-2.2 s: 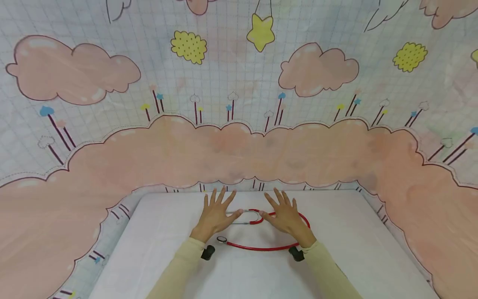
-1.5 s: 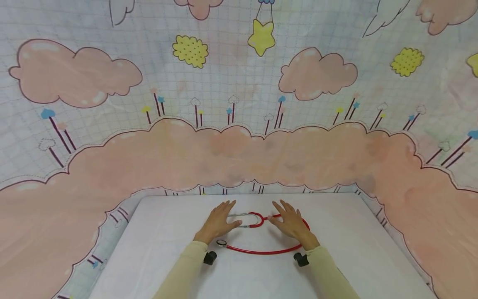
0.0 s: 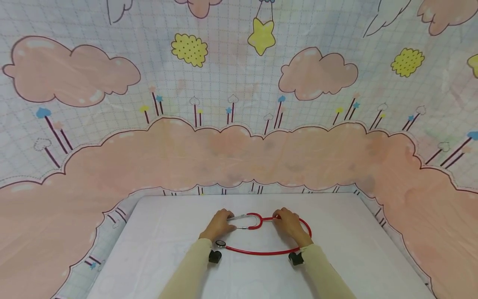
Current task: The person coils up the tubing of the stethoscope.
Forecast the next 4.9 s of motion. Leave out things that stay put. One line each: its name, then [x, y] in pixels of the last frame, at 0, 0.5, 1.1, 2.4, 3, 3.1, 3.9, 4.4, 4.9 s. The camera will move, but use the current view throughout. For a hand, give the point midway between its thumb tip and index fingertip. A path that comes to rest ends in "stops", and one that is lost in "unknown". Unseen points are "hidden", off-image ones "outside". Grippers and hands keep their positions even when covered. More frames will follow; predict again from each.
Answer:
red stethoscope: [261, 220] [261, 218] [258, 214] [250, 217] [253, 225] [254, 227] [264, 238] [265, 237] [262, 233]
left hand: [230, 222] [229, 224] [225, 224] [219, 229] [221, 235] [222, 236] [232, 244] [236, 243] [237, 238]
right hand: [268, 219] [267, 216] [265, 212] [265, 216] [264, 213] [263, 213] [253, 212] [246, 217] [244, 220]

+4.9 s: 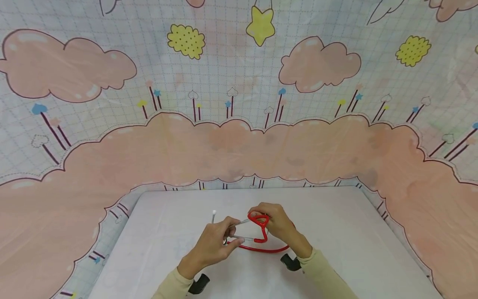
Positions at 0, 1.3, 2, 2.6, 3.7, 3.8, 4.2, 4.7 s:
red stethoscope: [263, 228] [248, 211] [245, 212] [245, 214] [255, 228] [256, 229] [260, 235] [264, 240]
left hand: [237, 233] [227, 217] [224, 216] [224, 217] [235, 230] [236, 231] [238, 236] [243, 241]
right hand: [245, 215] [247, 229] [250, 239] [253, 237] [254, 222] stops

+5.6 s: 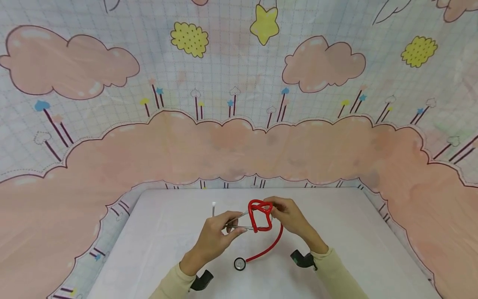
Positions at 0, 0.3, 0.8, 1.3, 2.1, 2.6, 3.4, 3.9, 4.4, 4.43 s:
red stethoscope: [259, 218] [255, 213] [250, 206] [244, 203] [241, 204] [242, 206] [249, 220] [253, 229] [258, 243] [258, 243]
left hand: [240, 224] [237, 221] [233, 215] [228, 211] [226, 212] [226, 213] [231, 225] [235, 232] [240, 245] [240, 245]
right hand: [258, 206] [258, 210] [253, 218] [251, 227] [248, 234] [251, 234] [254, 227] [255, 225] [256, 231] [257, 231]

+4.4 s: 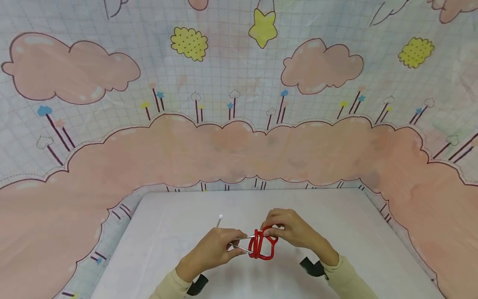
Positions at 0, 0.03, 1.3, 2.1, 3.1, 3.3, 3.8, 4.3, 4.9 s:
red stethoscope: [259, 244] [259, 244] [261, 242] [252, 224] [241, 210] [238, 208] [240, 210] [242, 213] [246, 219]
left hand: [241, 246] [241, 247] [244, 245] [236, 230] [226, 218] [225, 217] [226, 217] [228, 220] [232, 225]
right hand: [258, 232] [258, 232] [254, 225] [254, 223] [246, 236] [246, 240] [243, 245] [245, 244] [246, 236]

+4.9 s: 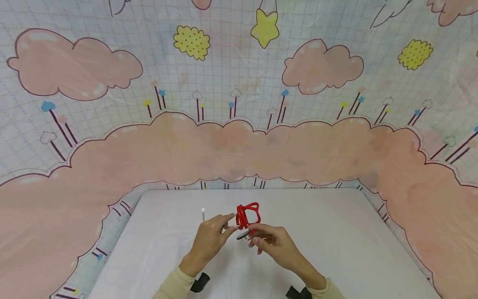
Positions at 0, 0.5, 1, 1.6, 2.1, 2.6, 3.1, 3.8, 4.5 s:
red stethoscope: [246, 217] [250, 221] [252, 219] [250, 214] [250, 213] [251, 215] [252, 214] [257, 219] [253, 223]
left hand: [232, 222] [236, 227] [238, 224] [236, 220] [236, 220] [238, 221] [239, 223] [243, 227] [240, 228]
right hand: [246, 234] [249, 227] [254, 220] [253, 230] [254, 231] [252, 227] [255, 223] [258, 217] [258, 214]

